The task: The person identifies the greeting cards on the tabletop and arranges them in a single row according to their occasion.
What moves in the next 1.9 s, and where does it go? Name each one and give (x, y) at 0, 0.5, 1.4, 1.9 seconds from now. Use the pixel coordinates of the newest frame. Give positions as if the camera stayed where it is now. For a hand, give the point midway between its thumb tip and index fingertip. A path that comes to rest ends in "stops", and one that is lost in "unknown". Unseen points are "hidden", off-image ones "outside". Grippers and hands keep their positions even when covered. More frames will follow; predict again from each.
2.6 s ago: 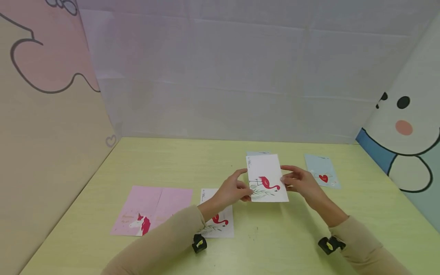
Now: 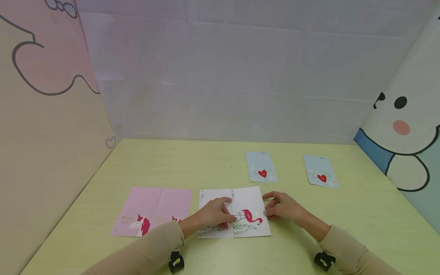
left hand: (233, 211) (233, 209) (247, 172) unknown
right hand: (262, 205) (263, 204) (287, 170) unknown

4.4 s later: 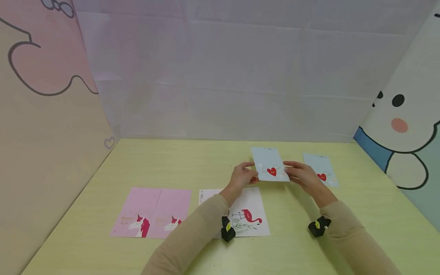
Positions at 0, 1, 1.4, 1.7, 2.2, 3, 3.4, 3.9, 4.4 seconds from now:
light blue heart greeting card: (269, 164) (283, 177) (289, 184) (293, 192) (294, 203) (292, 207) (291, 208) stops
left hand: (256, 168) (268, 179) (274, 186) (277, 194) (278, 205) (277, 209) (277, 210) (277, 212) (278, 214)
right hand: (284, 166) (298, 176) (305, 183) (307, 190) (307, 201) (304, 206) stops

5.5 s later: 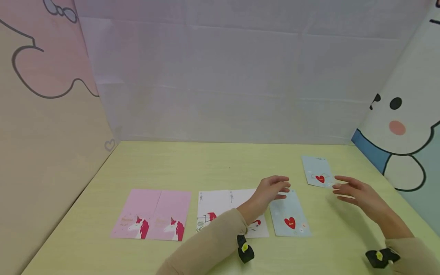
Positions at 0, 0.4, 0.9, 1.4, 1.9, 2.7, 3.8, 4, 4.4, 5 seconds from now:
light blue heart greeting card: (318, 172) (318, 172) (318, 172) (318, 172) (318, 172) (317, 172) (314, 177) (313, 177) (317, 180) (321, 183)
left hand: (289, 182) (295, 179) (298, 180) (303, 177) (304, 175) (299, 174) (306, 181) (308, 183) (312, 187) (310, 185)
right hand: (334, 182) (346, 177) (346, 178) (346, 177) (343, 176) (339, 177) (333, 183) stops

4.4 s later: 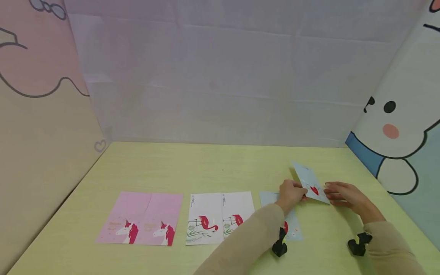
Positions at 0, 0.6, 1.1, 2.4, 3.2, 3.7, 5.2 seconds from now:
light blue heart greeting card: (311, 183) (315, 186) (315, 193) (320, 213) (315, 215) stops
left hand: (305, 190) (304, 188) (303, 194) (305, 216) (300, 218) (300, 219) unknown
right hand: (326, 185) (328, 187) (328, 191) (329, 207) (326, 207) (325, 209) unknown

